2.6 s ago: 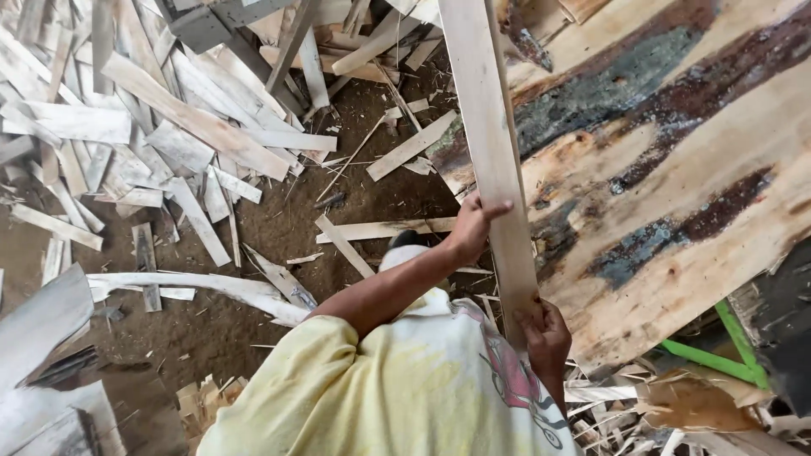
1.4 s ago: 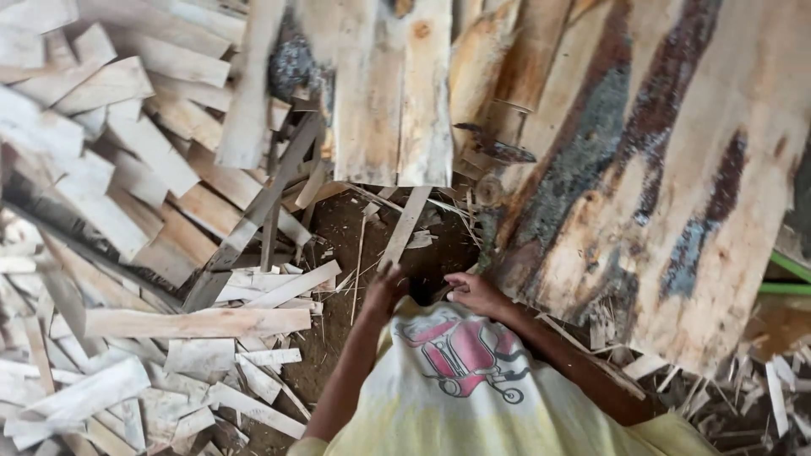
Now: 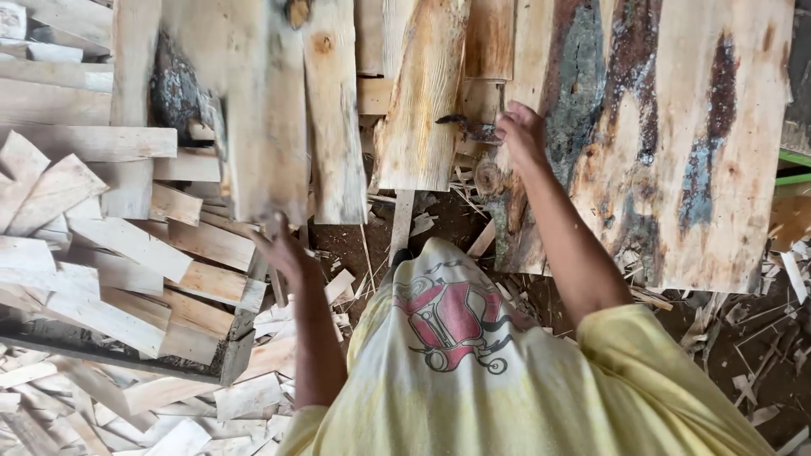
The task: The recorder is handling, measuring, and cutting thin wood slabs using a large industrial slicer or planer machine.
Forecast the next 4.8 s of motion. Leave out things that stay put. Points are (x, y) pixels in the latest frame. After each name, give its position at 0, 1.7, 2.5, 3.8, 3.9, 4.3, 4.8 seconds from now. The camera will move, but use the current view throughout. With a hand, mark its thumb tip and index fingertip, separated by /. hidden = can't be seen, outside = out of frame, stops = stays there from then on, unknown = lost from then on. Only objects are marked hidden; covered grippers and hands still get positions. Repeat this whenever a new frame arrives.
knotted veneer sheet with dark stain: (266, 101) (312, 19) stops
short pointed veneer piece: (422, 101) (568, 120) (541, 160) (465, 167) (463, 167) (469, 155) (532, 167)
long tapered veneer strip: (398, 32) (442, 42) outside (596, 95) (592, 95) (606, 88) (692, 58)
long ragged veneer strip: (369, 38) (369, 38) outside (565, 71) (561, 71) (568, 63) (654, 23)
left hand: (280, 211)/(251, 224) (437, 157)/(435, 161) (534, 124)/(526, 109) (467, 148)/(458, 144) (465, 149)/(460, 143) (480, 141)/(472, 133) (577, 124)/(563, 82)
right hand: (498, 117)/(510, 100) (620, 202)/(608, 191) (508, 82)/(526, 62) (574, 150)/(594, 146) (565, 154)/(587, 152) (578, 142)/(598, 134) (683, 103)/(719, 77)

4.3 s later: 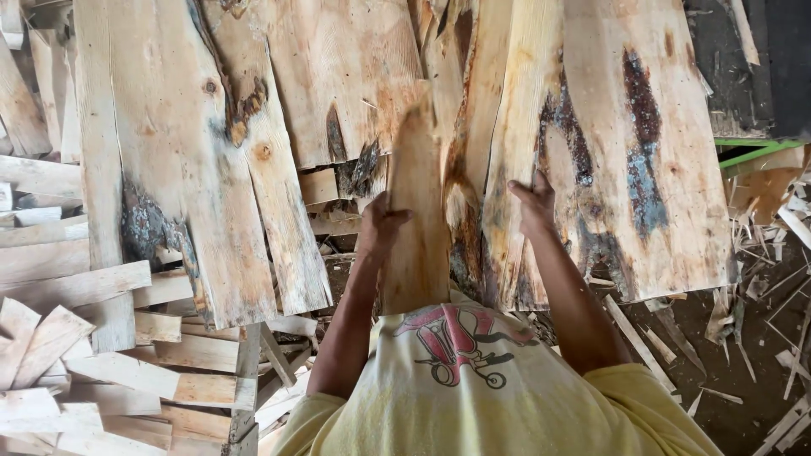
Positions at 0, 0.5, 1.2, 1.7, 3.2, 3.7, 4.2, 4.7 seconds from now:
short pointed veneer piece: (414, 222) (468, 222) hidden hidden (478, 209) (463, 223) (402, 199) (331, 208)
long tapered veneer strip: (522, 127) (569, 96) (489, 141) (411, 177) (368, 164) (342, 143) (257, 156) (176, 173)
long ragged veneer strip: (484, 114) (525, 75) (515, 120) (466, 175) (409, 143) (385, 107) (300, 115) (211, 149)
left hand: (412, 211)/(404, 205) (487, 177)/(465, 144) (465, 117)/(454, 115) (434, 199)/(428, 188) (398, 165)/(393, 151) (403, 177)/(379, 145) (317, 151)/(301, 126) (192, 214)/(142, 203)
right hand: (511, 182)/(533, 167) (571, 135)/(595, 104) (568, 254)/(547, 233) (474, 301)/(471, 268) (479, 231)/(499, 191) (457, 228)/(483, 182) (414, 173)/(420, 133) (420, 154)/(433, 124)

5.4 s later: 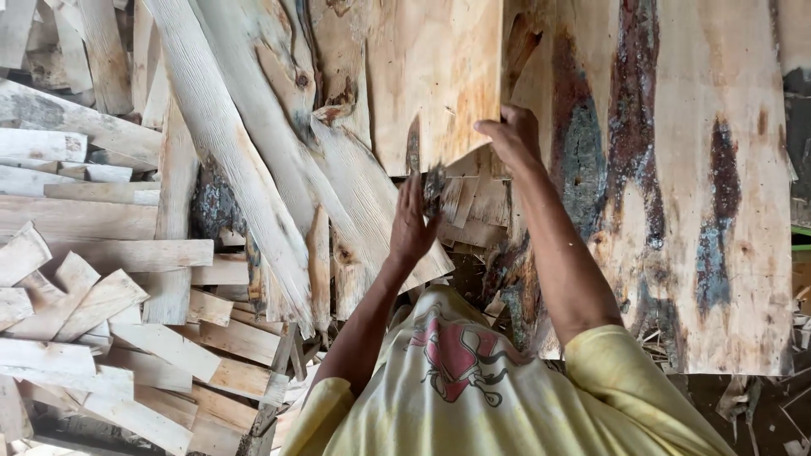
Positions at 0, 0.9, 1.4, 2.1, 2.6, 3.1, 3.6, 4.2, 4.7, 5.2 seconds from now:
knotted veneer sheet with dark stain: (332, 82) (332, 82) (246, 138) (318, 163) (313, 163) (185, 225) (289, 156) (299, 148) (326, 152) (326, 152)
short pointed veneer piece: (380, 209) (366, 236) (288, 238) (344, 226) (343, 261) (179, 316) (283, 262) (297, 267) (320, 286) (320, 286)
long tapered veneer strip: (231, 158) (231, 158) (231, 158) (231, 158) (231, 158) (118, 253) (233, 287) stops
large veneer sheet with oval hole: (437, 70) (433, 85) (401, 83) (427, 124) (318, 181) (399, 83) (469, 130) (506, 140) (490, 156) (497, 162)
left hand: (444, 212)/(413, 171) (450, 279)/(434, 234) (393, 276)/(375, 222) (384, 263)/(375, 243) (350, 242)/(334, 207) (181, 260)/(181, 242) (320, 259)/(300, 225) (320, 258)/(303, 220) (613, 396)/(645, 376) outside
right hand: (477, 127)/(484, 122) (480, 151)/(497, 142) (512, 32)/(520, 20) (506, 145)/(533, 125) (478, 94)/(472, 73) (638, 66)/(647, 32) (585, 222)/(583, 208) (658, 231)/(669, 225) (595, 245)/(597, 241) (587, 243)/(593, 242)

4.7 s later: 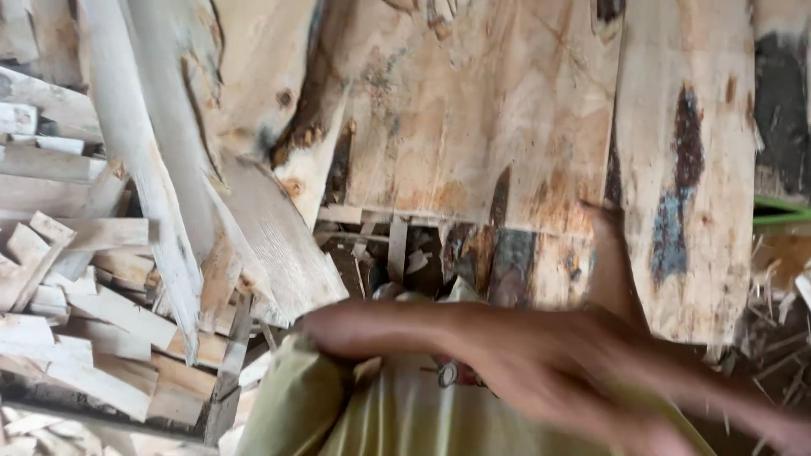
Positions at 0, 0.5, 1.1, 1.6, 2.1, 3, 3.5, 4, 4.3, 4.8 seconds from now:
large veneer sheet with oval hole: (482, 101) (474, 107) (492, 93) (500, 74) (561, 15) (585, 118) (587, 136) (570, 121) (575, 109) (599, 95)
pale veneer sheet with dark notch: hidden hidden hidden hidden (435, 118) (387, 115) (387, 115) (387, 115) (387, 115) (411, 102)
left hand: (602, 334)/(635, 315) outside/(740, 431) (463, 275)/(452, 262) (485, 249)/(482, 250) (468, 237)/(470, 243) (424, 215)/(429, 210) (453, 213)/(458, 211) (475, 233)/(474, 234) (366, 203)/(373, 208) (384, 164)/(385, 168)
right hand: (579, 202)/(581, 198) (572, 199)/(578, 198) (582, 195)/(586, 194) (607, 193)/(606, 188) outside (662, 212)/(685, 187) (484, 252)/(485, 194) (393, 215)/(423, 199) (397, 223)/(425, 205) (443, 236)/(481, 216)

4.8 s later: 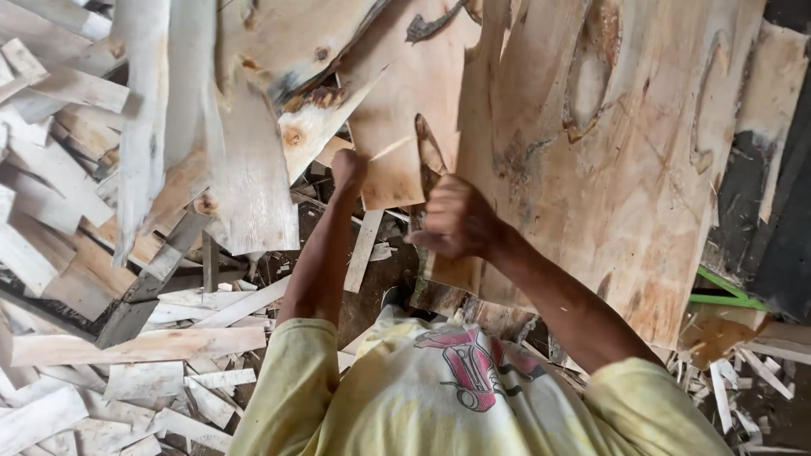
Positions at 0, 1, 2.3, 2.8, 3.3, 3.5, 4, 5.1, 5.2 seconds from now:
large veneer sheet with oval hole: (596, 152) (576, 191) (613, 194) (601, 203) (657, 236) (646, 243) (676, 274) (654, 260) (643, 250)
pale veneer sheet with dark notch: (405, 101) (422, 115) stops
left hand: (360, 154)/(360, 158) (420, 214)/(413, 206) (555, 306)/(523, 292) (512, 307)/(485, 305) (538, 334)/(534, 324) (568, 361)/(561, 346) (574, 363)/(561, 347) (487, 319)/(448, 322) (473, 306)/(436, 304)
right hand: (412, 244)/(453, 234) (578, 320)/(619, 317) (673, 350)/(693, 340) (683, 333)/(677, 316) (743, 413)/(727, 400) (711, 409)/(695, 402) (698, 448)/(690, 419) (668, 356)/(691, 326) (641, 349)/(656, 316)

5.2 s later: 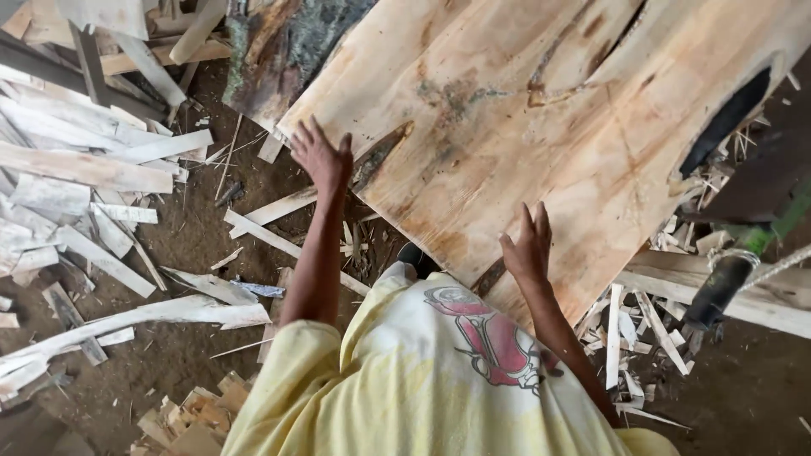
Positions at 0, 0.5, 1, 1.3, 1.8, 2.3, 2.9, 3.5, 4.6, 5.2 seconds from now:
large veneer sheet with oval hole: (532, 114) (514, 116) (500, 132) (494, 132) (510, 148) (523, 162) (540, 180) (527, 155) (505, 153) (518, 145)
left hand: (344, 132)/(303, 112) (357, 56)/(321, 20) (362, 53)/(346, 23) (358, 45)/(345, 29) (373, 69)/(354, 69) outside (371, 205)/(347, 202) (390, 216)/(401, 222) (384, 237)/(389, 238) (408, 228)/(413, 227)
right hand: (502, 233)/(528, 200) (437, 183)/(463, 150) (392, 115)/(424, 81) (385, 114)/(423, 74) (387, 121)/(420, 76) (405, 121)/(429, 80) (443, 164)/(471, 147) (517, 295)/(542, 299) (548, 302)/(548, 310) (540, 303)/(557, 302)

